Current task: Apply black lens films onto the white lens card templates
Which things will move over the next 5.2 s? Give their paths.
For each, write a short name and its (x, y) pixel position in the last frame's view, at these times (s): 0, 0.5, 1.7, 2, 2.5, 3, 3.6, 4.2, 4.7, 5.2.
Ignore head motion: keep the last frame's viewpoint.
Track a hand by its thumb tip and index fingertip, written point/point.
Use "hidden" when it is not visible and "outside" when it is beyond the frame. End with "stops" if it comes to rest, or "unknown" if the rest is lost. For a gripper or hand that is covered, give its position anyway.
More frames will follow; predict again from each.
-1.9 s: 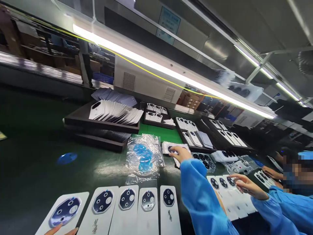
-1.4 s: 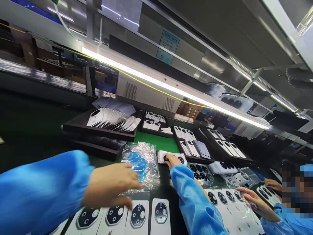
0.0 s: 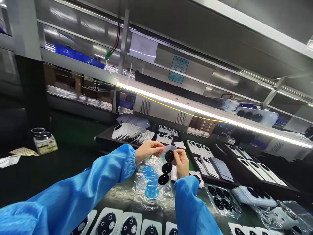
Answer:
clear sheet of black lens films: (167, 168) (163, 167) (156, 163) (154, 159) (158, 158) (159, 156) (154, 172) stops
left hand: (167, 149)/(166, 149) (164, 148)/(160, 149) (159, 142)/(159, 146) (157, 141)/(158, 144) (156, 141)/(157, 143) (157, 138)/(157, 142) (147, 180)/(144, 182) (151, 158)/(149, 156) stops
right hand: (174, 150)/(174, 153) (170, 149)/(170, 153) (167, 148)/(165, 152) (167, 147)/(167, 153) (167, 149)/(169, 155) (172, 147)/(172, 152) (157, 184)/(157, 186) (149, 178)/(149, 173) unknown

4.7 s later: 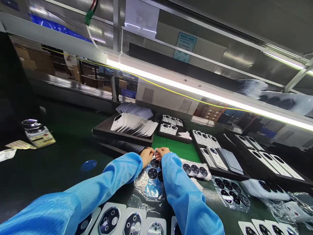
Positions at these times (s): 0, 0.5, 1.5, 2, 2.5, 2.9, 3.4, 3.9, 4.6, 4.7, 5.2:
transparent plastic cover film: hidden hidden hidden hidden hidden hidden hidden (162, 166) (162, 171) (162, 171) (156, 176)
left hand: (156, 151)/(155, 149) (155, 150)/(154, 148) (157, 147)/(155, 146) (156, 147)/(154, 147) (156, 150)/(154, 146) (161, 156)/(161, 153) (160, 158)/(162, 154) (157, 160)/(160, 155) (163, 163)/(167, 160) (164, 164)/(168, 160) (161, 165)/(166, 160)

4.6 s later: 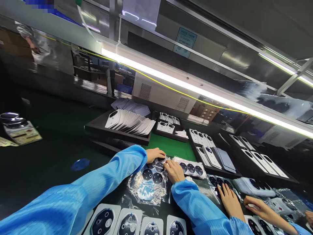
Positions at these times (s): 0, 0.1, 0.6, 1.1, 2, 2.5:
transparent plastic cover film: (158, 170) (158, 170) (152, 175) (150, 182) (148, 200) (178, 230)
left hand: (160, 162)/(163, 158) (160, 162)/(164, 159) (157, 164)/(163, 159) (149, 167)/(156, 161) (148, 182)/(155, 175) (150, 182)/(156, 176)
right hand: (163, 165)/(164, 164) (163, 166)/(163, 165) (157, 182)/(158, 184) (153, 201)/(154, 202) (163, 219)/(157, 223) (205, 222)/(205, 234)

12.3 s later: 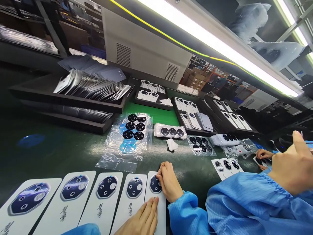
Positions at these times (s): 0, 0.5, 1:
blue protective lens film: (156, 183) (157, 195) hidden
right hand: (160, 174)/(158, 178) (165, 198)/(162, 204) (159, 170)/(151, 178)

